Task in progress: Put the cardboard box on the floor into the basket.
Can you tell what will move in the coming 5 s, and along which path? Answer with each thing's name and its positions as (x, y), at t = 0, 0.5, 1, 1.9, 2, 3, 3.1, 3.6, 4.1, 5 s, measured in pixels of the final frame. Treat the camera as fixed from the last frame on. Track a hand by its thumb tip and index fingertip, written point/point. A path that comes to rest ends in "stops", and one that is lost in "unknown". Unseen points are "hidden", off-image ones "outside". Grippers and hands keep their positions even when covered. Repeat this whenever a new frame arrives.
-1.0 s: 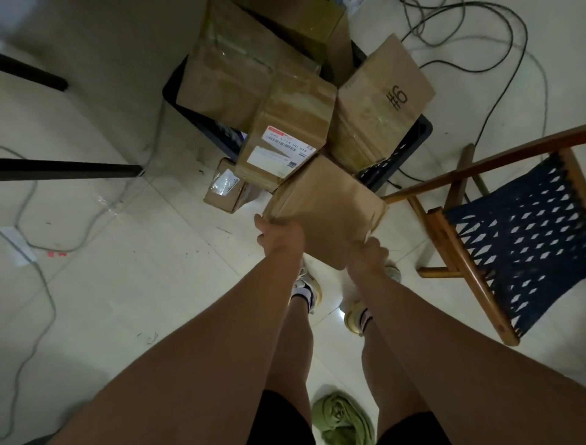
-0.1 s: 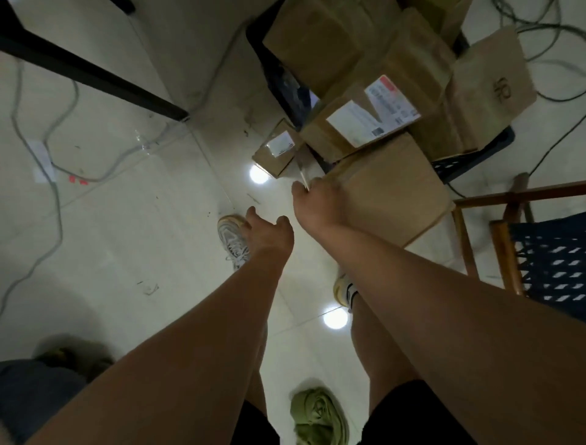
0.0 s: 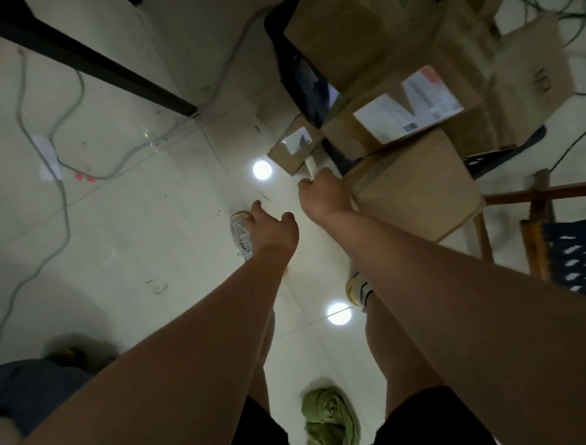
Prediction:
long taped cardboard box with torn label: (297, 145) (287, 144) (279, 152) outside outside outside outside outside outside outside
pale utility knife: (310, 165) (290, 129) (299, 130) outside outside outside outside outside outside outside
left hand: (284, 215)/(256, 202) (261, 171)/(253, 147) (268, 185)/(272, 165) outside/(497, 1) outside outside outside outside outside outside
right hand: (307, 177)/(315, 177) (285, 147)/(310, 129) (294, 148)/(304, 142) outside/(544, 37) outside outside outside outside outside outside/(567, 12)

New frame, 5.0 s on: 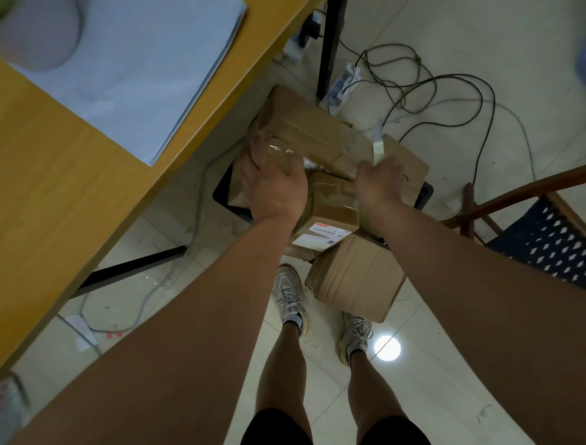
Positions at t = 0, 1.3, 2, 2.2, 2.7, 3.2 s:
pale utility knife: (378, 149) (390, 157) (86, 248) (37, 259) outside (9, 189)
left hand: (293, 154)/(254, 134) (343, 195)/(346, 193) (65, 238)/(111, 266) (25, 263)/(56, 256) outside/(13, 205) (9, 231)/(43, 205)
right hand: (367, 160)/(380, 161) (418, 174)/(392, 175) (152, 254)/(160, 248) (79, 270)/(77, 254) (33, 207)/(22, 202) (52, 206)/(63, 196)

